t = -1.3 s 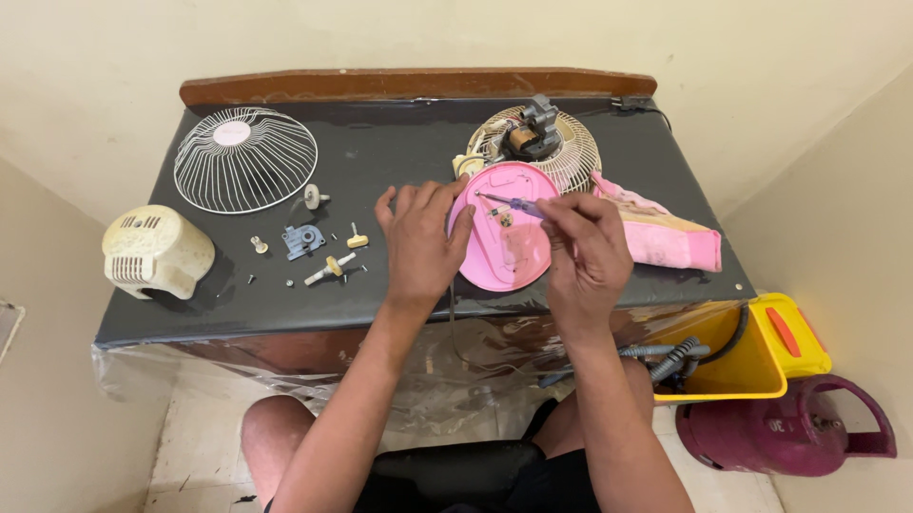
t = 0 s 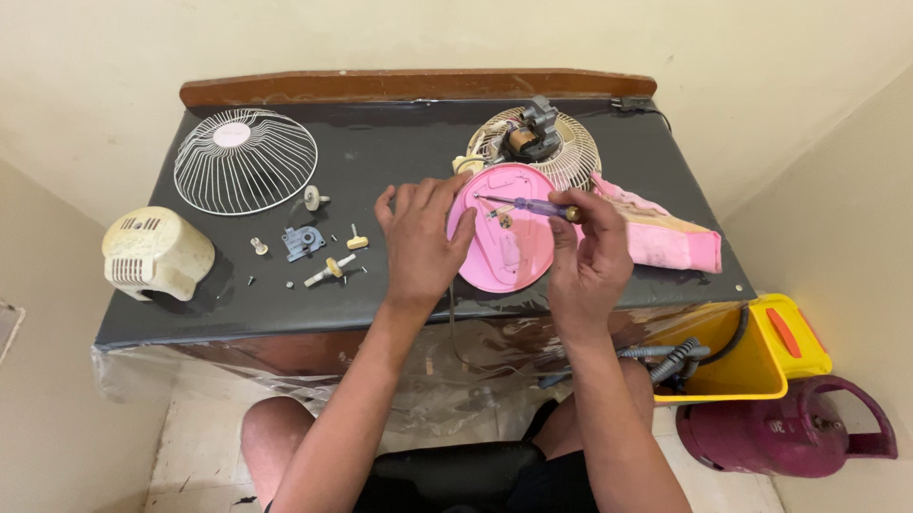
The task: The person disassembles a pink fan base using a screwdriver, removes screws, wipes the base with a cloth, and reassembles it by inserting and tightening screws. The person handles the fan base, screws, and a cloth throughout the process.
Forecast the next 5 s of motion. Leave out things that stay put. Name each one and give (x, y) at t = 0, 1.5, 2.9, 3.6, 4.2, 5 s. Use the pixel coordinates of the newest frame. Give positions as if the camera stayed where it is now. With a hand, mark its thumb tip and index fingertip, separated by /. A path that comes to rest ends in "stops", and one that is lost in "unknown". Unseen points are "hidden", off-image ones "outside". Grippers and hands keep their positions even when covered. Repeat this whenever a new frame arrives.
purple-handled screwdriver: (534, 207) (526, 206) (417, 288) (381, 305) (477, 299) (630, 242)
left hand: (474, 213)/(466, 177) (475, 204)/(474, 193) (372, 286)/(366, 272) (355, 297)/(353, 284) (397, 290)/(395, 273) (440, 239)/(434, 201)
right hand: (552, 218)/(572, 194) (544, 228)/(558, 214) (460, 291)/(469, 277) (429, 316)/(437, 306) (520, 318)/(535, 307) (649, 249)/(649, 240)

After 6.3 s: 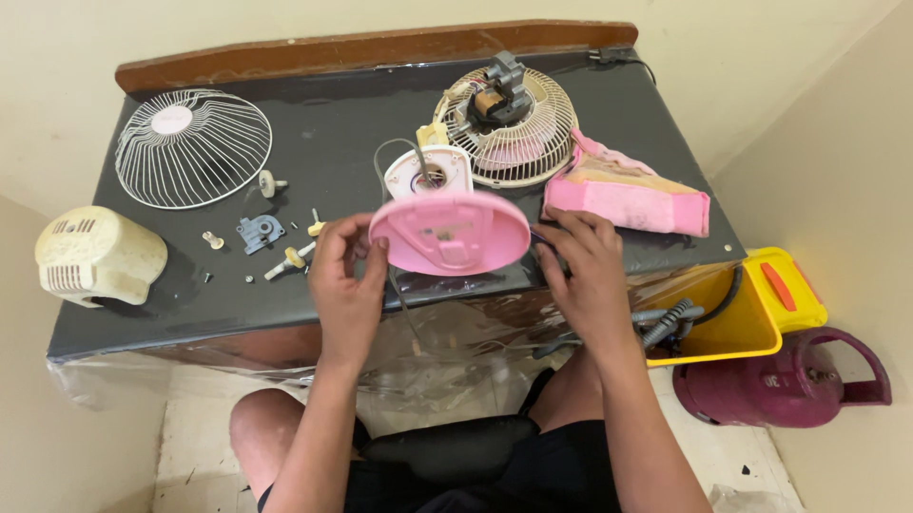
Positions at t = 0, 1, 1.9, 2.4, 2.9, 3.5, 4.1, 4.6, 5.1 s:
round pink base plate: (449, 234) (461, 279) (464, 266) (469, 261) (474, 260) (442, 311) (426, 327) (434, 324) (431, 303)
pink cloth: (625, 192) (625, 192) (625, 192) (622, 182) (619, 161) (496, 277) (463, 290) (463, 304) (452, 327)
left hand: (386, 239)/(375, 221) (387, 290)/(391, 282) (397, 306)/(418, 272) (424, 322)/(438, 270) (447, 322)/(463, 298) (392, 347)/(405, 338) (393, 362)/(363, 318) (407, 365)/(373, 299) (426, 379)/(401, 313)
right hand: (541, 249)/(539, 225) (526, 253)/(508, 242) (518, 230)/(510, 215) (602, 226)/(604, 191) (642, 203)/(644, 160) (533, 326)/(525, 269) (497, 350)/(473, 288) (490, 362)/(429, 330) (480, 372)/(441, 326)

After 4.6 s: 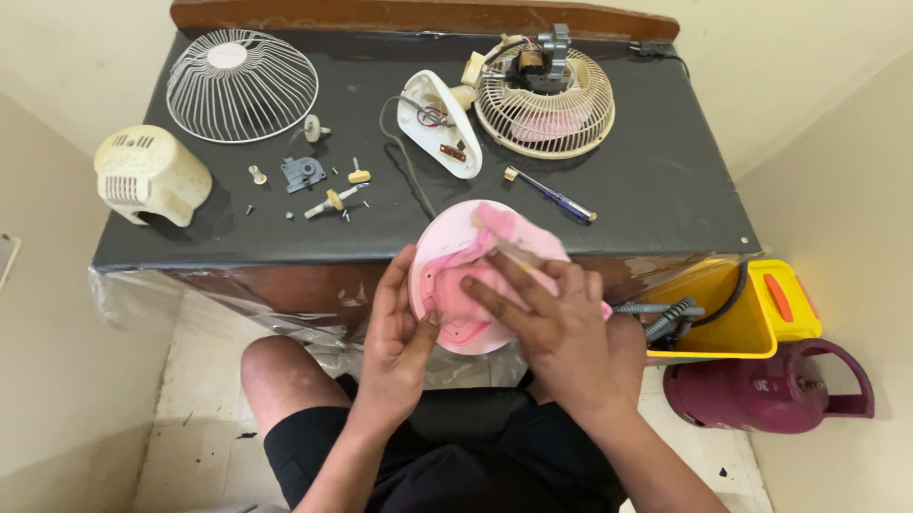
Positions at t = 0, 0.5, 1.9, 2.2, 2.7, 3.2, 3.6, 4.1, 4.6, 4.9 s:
round pink base plate: (468, 276) (465, 257) (448, 263) (447, 263) (474, 274) (515, 243) (460, 293) (417, 255) (439, 262) (521, 234)
pink cloth: (502, 256) (488, 278) (474, 284) (468, 288) (479, 295) (457, 282) (573, 213) (535, 238) (543, 244) (646, 247)
left hand: (441, 311)/(411, 246) (454, 329)/(436, 263) (432, 331)/(420, 266) (434, 333)/(428, 270) (414, 305)/(432, 270) (455, 335)/(464, 326) (379, 313)/(402, 275) (331, 286)/(356, 249) (357, 287)/(378, 255) (438, 254)/(455, 225)
right hand: (519, 317)/(467, 278) (507, 327)/(480, 275) (460, 332)/(460, 274) (460, 336)/(441, 296) (478, 345)/(443, 322) (459, 344)/(453, 297) (560, 249)/(579, 204) (530, 303)/(514, 261) (527, 305)/(538, 248) (595, 309)/(669, 240)

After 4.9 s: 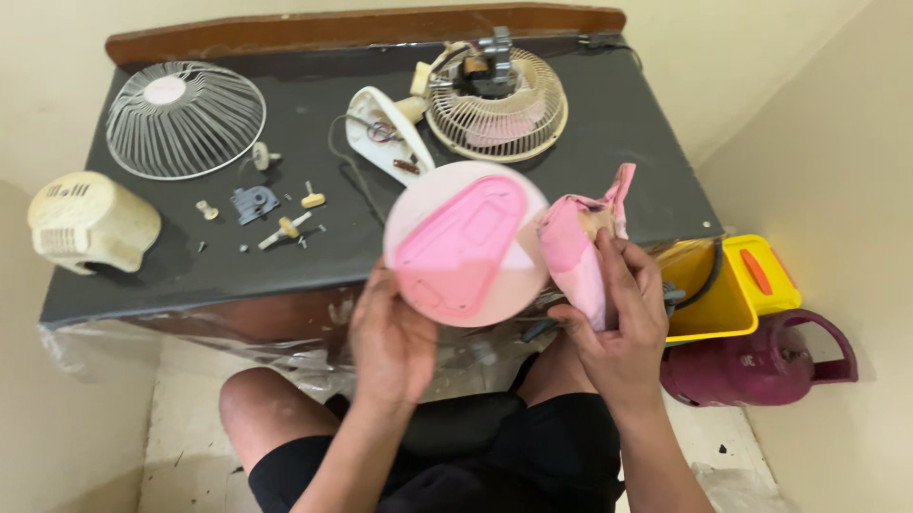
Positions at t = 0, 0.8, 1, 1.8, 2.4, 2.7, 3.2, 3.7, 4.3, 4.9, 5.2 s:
round pink base plate: (466, 244) (628, 192) (622, 192) (611, 175) (628, 185) stops
pink cloth: (582, 245) (686, 172) (663, 173) (650, 154) (544, 212) (461, 242) (397, 272) (479, 199) (623, 107) (609, 114) (612, 114)
left hand: (387, 272)/(404, 241) (597, 208)/(581, 171) (588, 206)/(566, 170) (598, 240)/(596, 202) (517, 234)/(535, 202) (431, 285)/(435, 262) (357, 326)/(352, 305) (428, 244)/(425, 227) (577, 129)/(589, 120) (569, 137)/(582, 127) (559, 170)/(577, 145)
right hand: (544, 311)/(606, 235) (677, 201)/(698, 162) (660, 202)/(677, 163) (642, 186)/(661, 145) (560, 258)/(560, 206) (500, 298)/(486, 241) (456, 306)/(437, 264) (543, 235)/(534, 196) (665, 138)/(670, 111) (643, 146)/(645, 123) (611, 164)/(610, 140)

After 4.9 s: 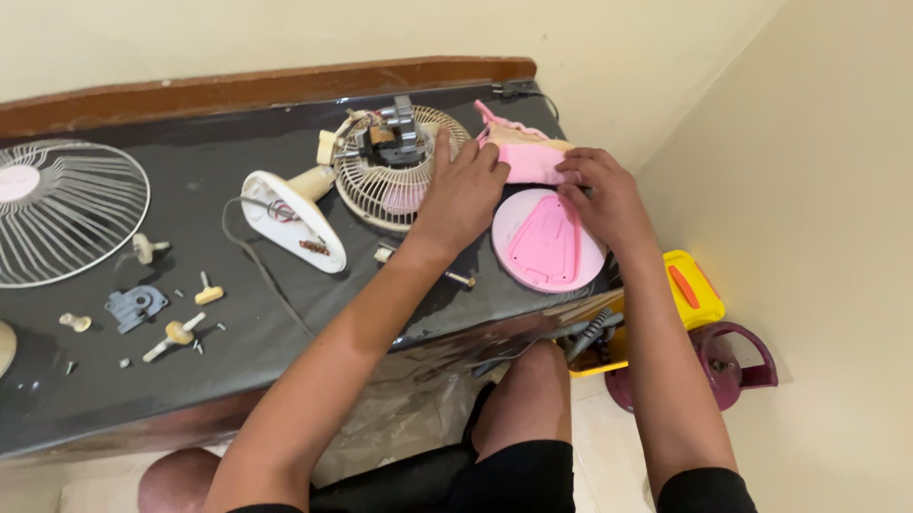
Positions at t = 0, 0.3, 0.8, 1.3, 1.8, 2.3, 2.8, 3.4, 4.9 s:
small cream switch knob: (382, 254) (382, 254) (382, 254) (371, 253) (393, 307) (481, 279) (485, 265) (478, 262) (478, 262)
left hand: (486, 186)/(498, 175) (471, 234)/(487, 208) (326, 309)/(322, 302) (322, 311)/(324, 289) (381, 312)/(378, 294) (471, 289)/(466, 278) (477, 276)/(471, 268) (386, 295)/(394, 278) (262, 287)/(218, 244)
right hand: (561, 189)/(560, 167) (528, 218)/(522, 195) (381, 288)/(372, 273) (374, 266)/(372, 252) (403, 311)/(395, 299) (489, 299)/(489, 267) (494, 269)/(493, 257) (495, 245)/(491, 230) (375, 252)/(367, 232)

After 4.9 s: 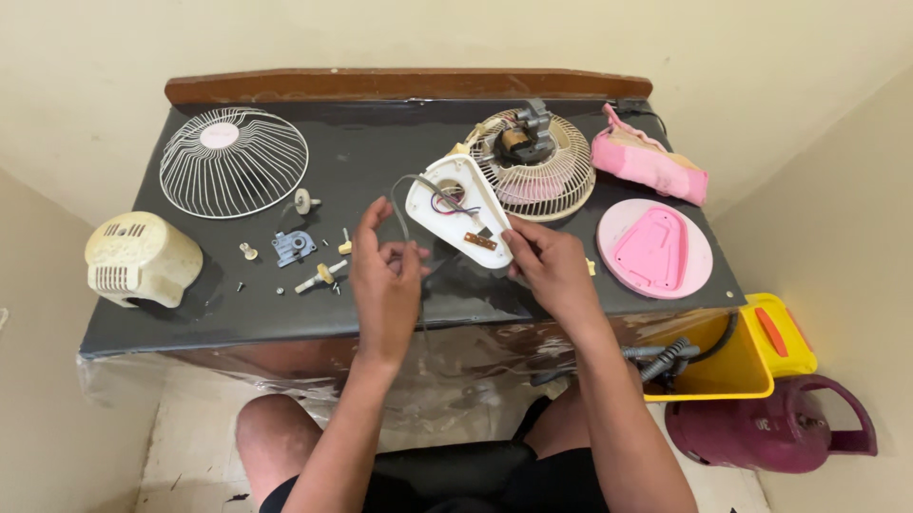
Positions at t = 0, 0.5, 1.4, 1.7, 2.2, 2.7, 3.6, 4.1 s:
fan body with white stand, motor and grille: (496, 177) (513, 183) stops
small brown slide switch: (481, 241) (481, 241) (488, 275) stops
left hand: (412, 245)/(383, 203) (431, 215)/(436, 185) (453, 249)/(444, 213) (454, 248)/(443, 211) (457, 249)/(445, 210) stops
right hand: (505, 234)/(498, 216) (539, 268)/(527, 248) (501, 288)/(491, 261) (490, 291)/(479, 260) (489, 291)/(495, 255) (493, 293)/(489, 266) stops

